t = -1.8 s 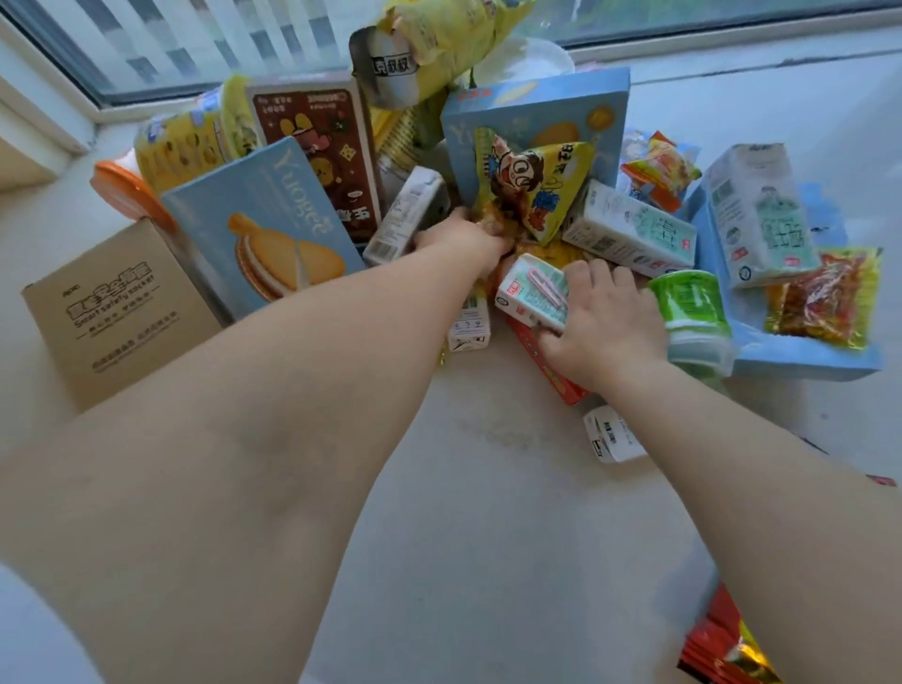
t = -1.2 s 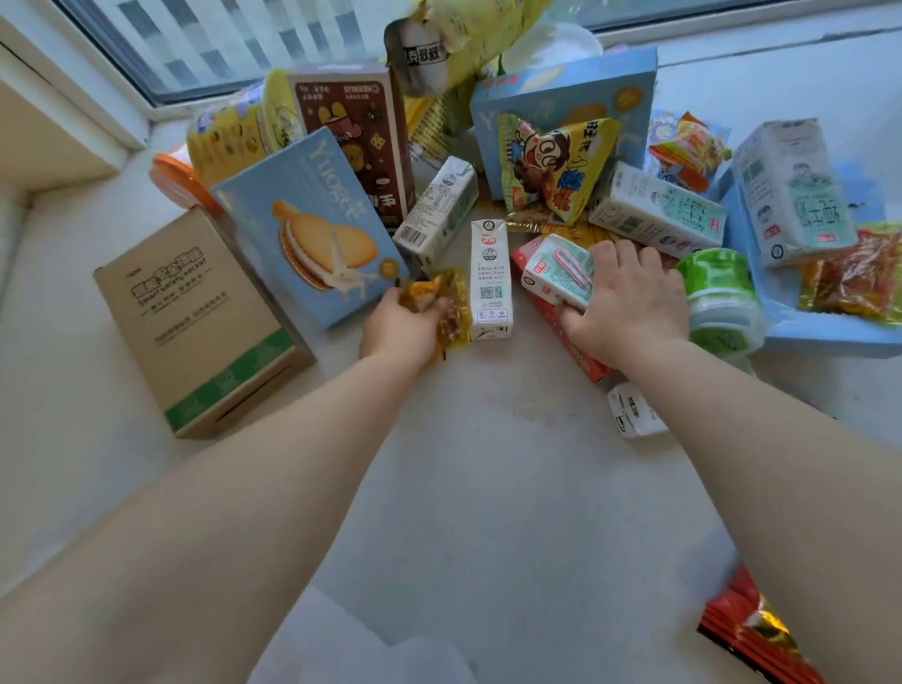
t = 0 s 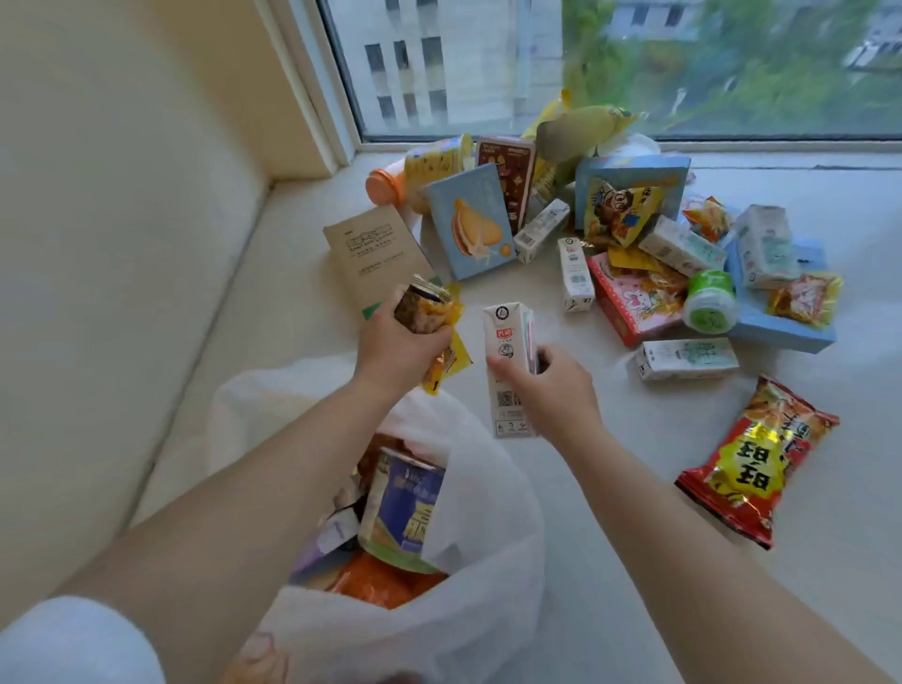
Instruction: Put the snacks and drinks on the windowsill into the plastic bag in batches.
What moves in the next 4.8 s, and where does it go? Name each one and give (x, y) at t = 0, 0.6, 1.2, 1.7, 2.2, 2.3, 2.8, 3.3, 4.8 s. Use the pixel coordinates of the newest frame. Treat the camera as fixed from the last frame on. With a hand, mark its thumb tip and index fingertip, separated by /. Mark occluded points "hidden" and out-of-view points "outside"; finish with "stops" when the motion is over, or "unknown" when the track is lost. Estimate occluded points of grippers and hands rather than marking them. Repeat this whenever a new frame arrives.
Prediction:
white plastic bag with red print: (388, 529) (388, 529) (388, 529) (390, 503) (425, 481) (440, 474) (409, 498) (372, 503) (372, 503)
bunch of small yellow snack packets: (437, 327) (322, 522) (279, 590) (351, 597) stops
white and green milk carton: (512, 369) (385, 489) (361, 527) (397, 560) stops
white and green milk carton: (686, 358) (686, 358) (686, 358) (686, 358) (686, 358) (686, 358) (686, 358) (686, 358) (684, 389)
left hand: (452, 323)/(431, 297) (328, 567)/(305, 546) (298, 571)/(305, 557) (224, 499)/(227, 459) (134, 450)/(146, 385) (129, 452)/(146, 399) (233, 477)/(251, 423) (435, 474)/(459, 439) (664, 414)/(645, 378)
right hand: (492, 352)/(510, 361) (341, 504)/(380, 474) (305, 546)/(352, 516) (457, 551)/(484, 555) (664, 466)/(678, 435) (696, 446)/(702, 430) (489, 623)/(494, 518) (511, 555)/(528, 479) (741, 431)/(786, 420)

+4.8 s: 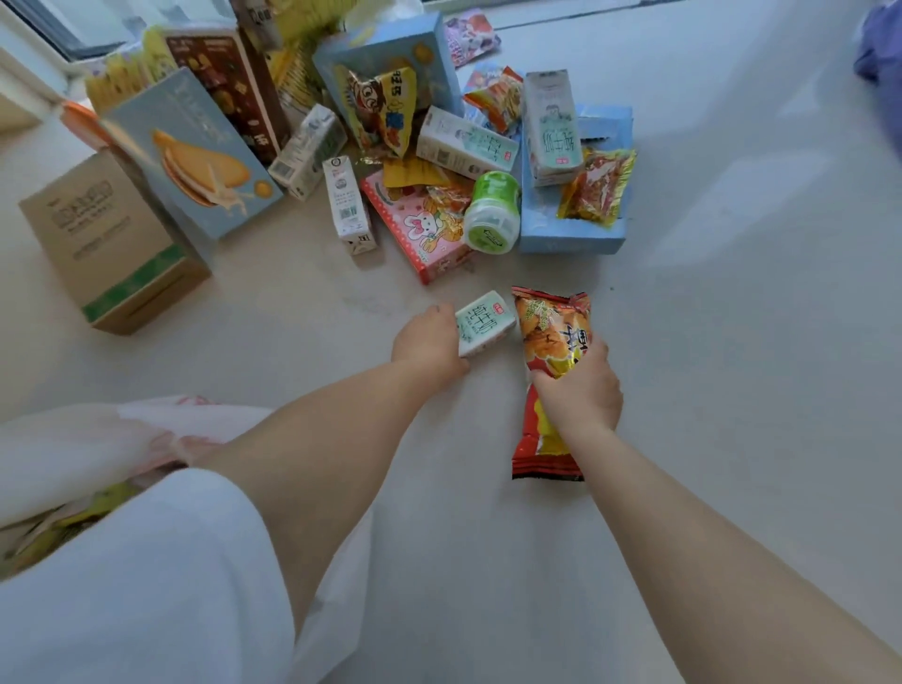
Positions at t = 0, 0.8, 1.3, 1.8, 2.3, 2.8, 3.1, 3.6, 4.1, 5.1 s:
white plastic bag with red print: (169, 479) (169, 479) (169, 479) (220, 526) (211, 531) (248, 517) (264, 523) (269, 499) (284, 492) (316, 498)
white and green milk carton: (476, 326) outside (96, 566) (76, 585) stops
red and yellow snack bag: (552, 384) (87, 565) (228, 594) outside (243, 618) (214, 616) (190, 642) (252, 580) (242, 581) (242, 581)
left hand: (466, 356)/(446, 317) (44, 568)/outside (115, 598)/(68, 532) (208, 659)/(223, 609) (244, 616)/(270, 540) (248, 653)/(292, 593) outside/(342, 681) outside/(172, 654) outside (26, 530)/(36, 458)
right hand: (535, 362)/(586, 338) (134, 539)/(162, 470) (311, 555)/(277, 507) (297, 591)/(297, 533) (415, 630)/(395, 644) (423, 575)/(454, 537) (382, 549)/(388, 556) (376, 511)/(405, 470) (103, 472)/(121, 450) (149, 665)/(131, 604)

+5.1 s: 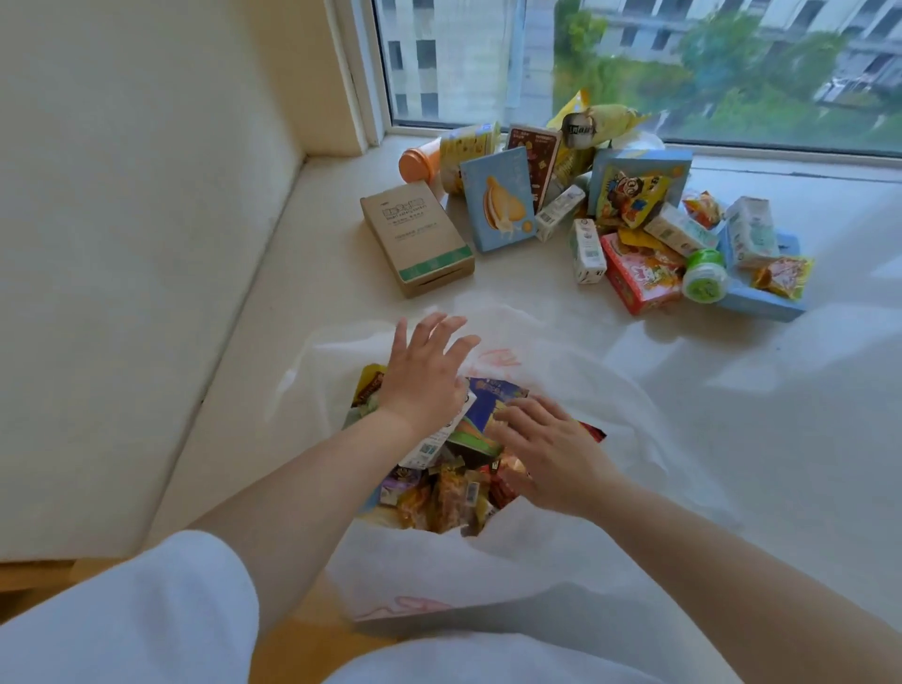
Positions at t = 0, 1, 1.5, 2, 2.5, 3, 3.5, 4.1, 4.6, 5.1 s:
blue Yuogee biscuit box: (499, 199) (501, 194) (493, 200) (481, 188) (479, 201) (440, 222) (406, 390) (418, 468) (414, 460) (416, 479)
white and green milk carton: (588, 250) (590, 237) (564, 243) (554, 249) (540, 250) (566, 262) (537, 432) (525, 440) (510, 465) (530, 468)
white and green milk carton: (560, 212) (560, 212) (560, 212) (552, 213) (551, 226) (571, 208) (557, 410) (542, 399) (502, 419) (534, 431)
left hand: (458, 371)/(473, 330) (510, 212)/(471, 183) (501, 201)/(473, 199) (490, 193)/(462, 186) (493, 203)/(469, 197) (462, 224)/(428, 215) (429, 417)/(385, 387) (401, 475)/(409, 400) (445, 459)/(435, 389) (504, 319)/(501, 289)
right hand: (500, 487)/(490, 443) (582, 256)/(604, 235) (568, 250)/(577, 229) (564, 249)/(542, 230) (534, 256)/(545, 243) (550, 256)/(555, 239) (522, 429)/(526, 421) (528, 457)/(528, 403) (520, 501)/(499, 434) (538, 343)/(543, 323)

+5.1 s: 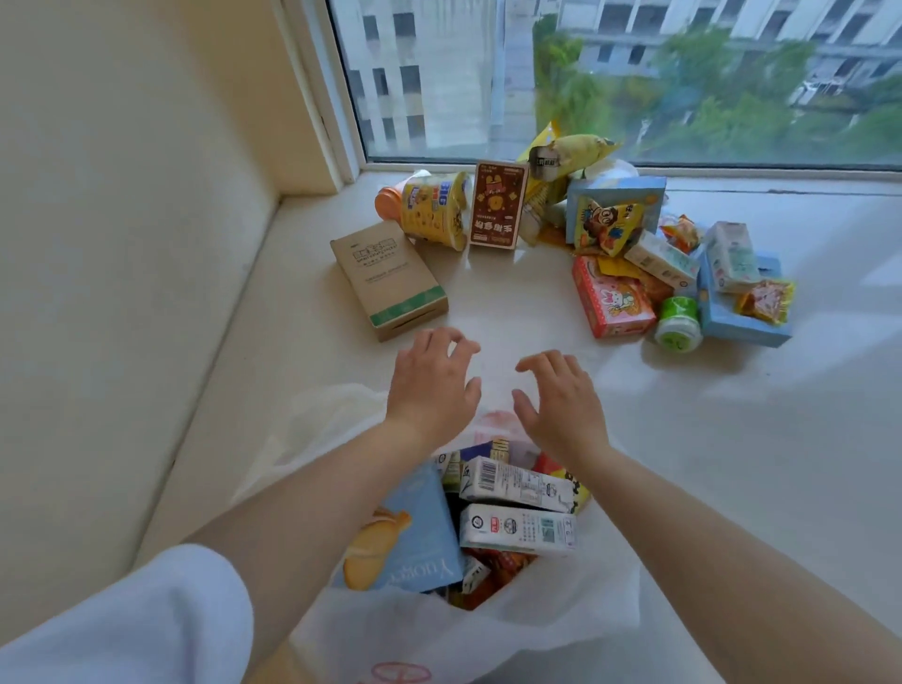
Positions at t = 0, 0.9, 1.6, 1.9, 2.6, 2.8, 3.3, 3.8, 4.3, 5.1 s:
green and white gum bottle: (679, 324) (673, 312) (665, 317) (656, 325) (639, 274) (637, 274) (642, 276) (644, 300) (602, 415) (556, 523)
orange and yellow snack packet bunch: (630, 274) (645, 282) (617, 289) (608, 283) (569, 259) (574, 264) (572, 267) (554, 267) (468, 394) (456, 420)
yellow cartoon snack bag: (609, 226) (609, 226) (609, 226) (609, 226) (565, 238) (568, 241) (565, 247) (546, 237) (454, 364) (444, 390)
white and orange snack pouch: hidden hidden (680, 246) (680, 246) (656, 241) (660, 242) (652, 257) (635, 269) (573, 395) (526, 497)
pink and red cartoon box: (613, 298) (613, 298) (573, 309) (551, 332) stops
left hand: (477, 372)/(474, 339) (651, 290)/(635, 257) (610, 281)/(615, 274) (603, 279)/(605, 274) (579, 252)/(539, 255) (579, 259)/(545, 255) (580, 263)/(551, 266) (569, 262)/(536, 270) (484, 400)/(449, 385) (439, 453)/(427, 430)
right hand: (516, 393)/(520, 372) (661, 317)/(681, 293) (650, 324)/(686, 285) (649, 332)/(671, 310) (636, 241)/(667, 253) (634, 245)/(674, 254) (621, 262)/(634, 267) (618, 298)/(626, 279) (582, 444)/(565, 393) (567, 553)/(528, 485)

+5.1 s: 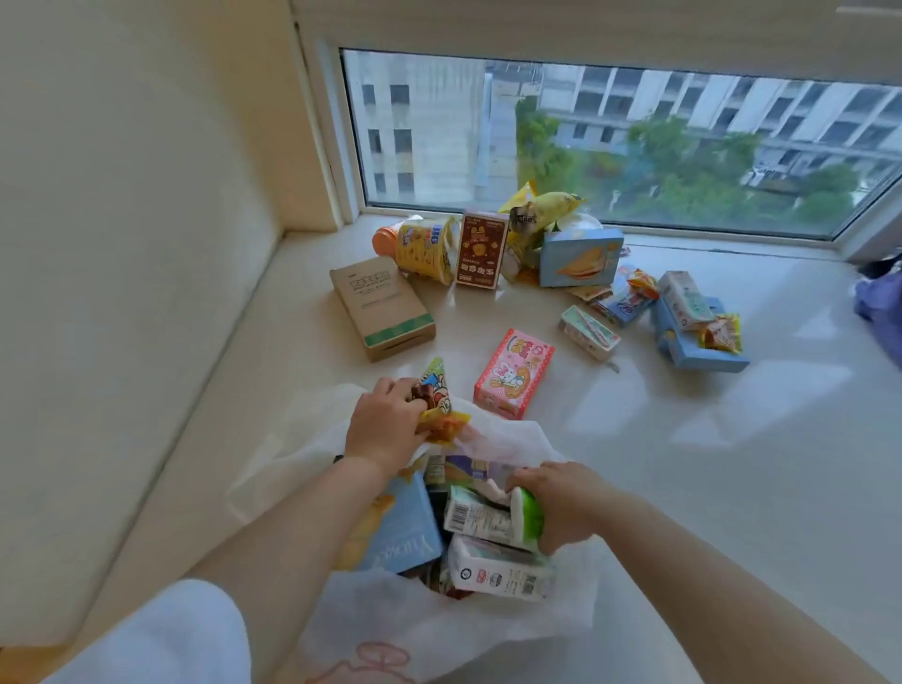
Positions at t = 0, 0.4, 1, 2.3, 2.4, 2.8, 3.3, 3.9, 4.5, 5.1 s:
white plastic bag with red print: (423, 536) (431, 521) (436, 519) (449, 509) (449, 513) (460, 523) (453, 533) (451, 514) (476, 502) (482, 513)
white and green milk carton: (485, 518) (485, 518) (485, 518) (518, 571) (506, 535) (475, 588) hidden hidden hidden hidden
green and white gum bottle: (527, 516) (543, 408) (521, 446) (542, 454) stops
orange and yellow snack packet bunch: (440, 422) (477, 494) (494, 453) (496, 494) stops
yellow cartoon snack bag: (431, 389) (489, 458) (482, 396) (489, 421) stops
white and orange snack pouch: (500, 487) (530, 398) (520, 413) (534, 429) (534, 429) (534, 429) (534, 429) (534, 429) hidden hidden
left hand: (424, 452)/(414, 430) (461, 521)/(457, 492) (489, 464)/(476, 410) (444, 653)/(442, 659) (448, 660)/(445, 667) (452, 661)/(456, 661) (367, 492)/(357, 479) (329, 379)/(323, 402) (350, 392)/(336, 358) (444, 354)/(443, 368)
right hand: (536, 540)/(503, 482) (529, 428)/(557, 388) (533, 452)/(533, 423) (527, 626)/(533, 588) (497, 586)/(512, 551) (498, 607)/(490, 574) (464, 477)/(459, 475) (614, 476)/(614, 495) (589, 435)/(632, 405) (601, 399)/(593, 391)

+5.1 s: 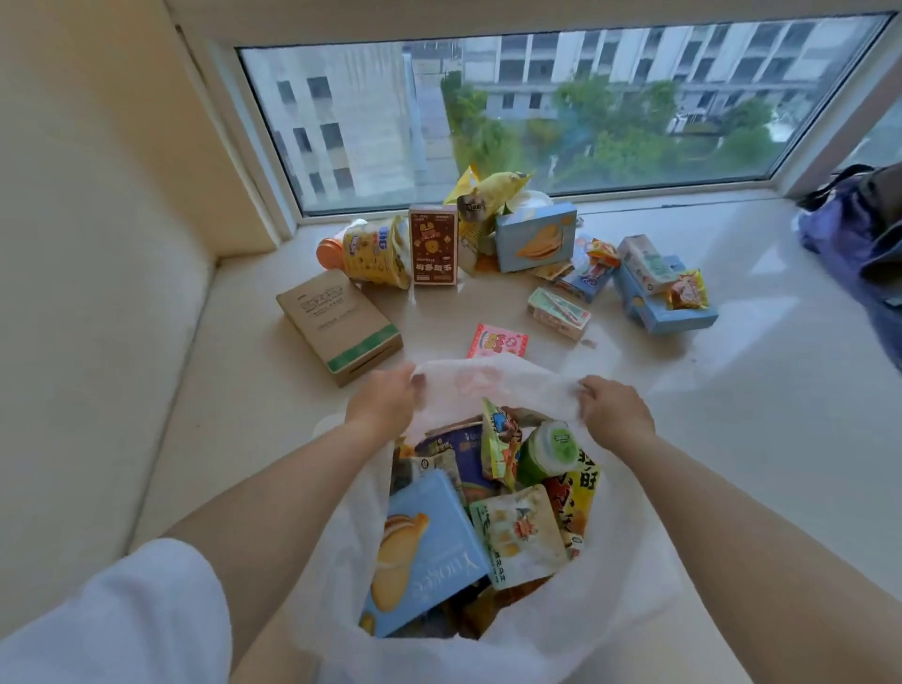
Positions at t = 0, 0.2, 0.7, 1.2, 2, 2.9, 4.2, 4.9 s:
white plastic bag with red print: (486, 522) (481, 524) (454, 517) stops
pink and red cartoon box: (498, 344) (498, 344) (500, 362) (488, 323) (483, 309) (483, 274) (452, 389) (414, 461)
white and green milk carton: (558, 313) (558, 313) (558, 313) (547, 308) (531, 309) (527, 260) (528, 366) (551, 473)
blue Yuogee biscuit box: (536, 237) (536, 237) (536, 237) (536, 237) (536, 237) (536, 232) (528, 318) (571, 423)
flat beige snack packet: (552, 272) (552, 272) (552, 272) (552, 272) (535, 286) hidden hidden hidden
left hand: (417, 374)/(418, 388) (392, 379)/(389, 391) (522, 359)/(476, 330) (514, 321)/(473, 288) (509, 304)/(464, 275) (501, 267)/(457, 236) (487, 380)/(387, 315) (454, 479)/(433, 402)
right hand: (588, 389)/(578, 380) (579, 393)/(584, 410) (579, 338)/(577, 331) (546, 320)/(563, 299) (543, 320)/(540, 303) (537, 262)/(523, 244) (532, 397)/(541, 354) (568, 515)/(567, 467)

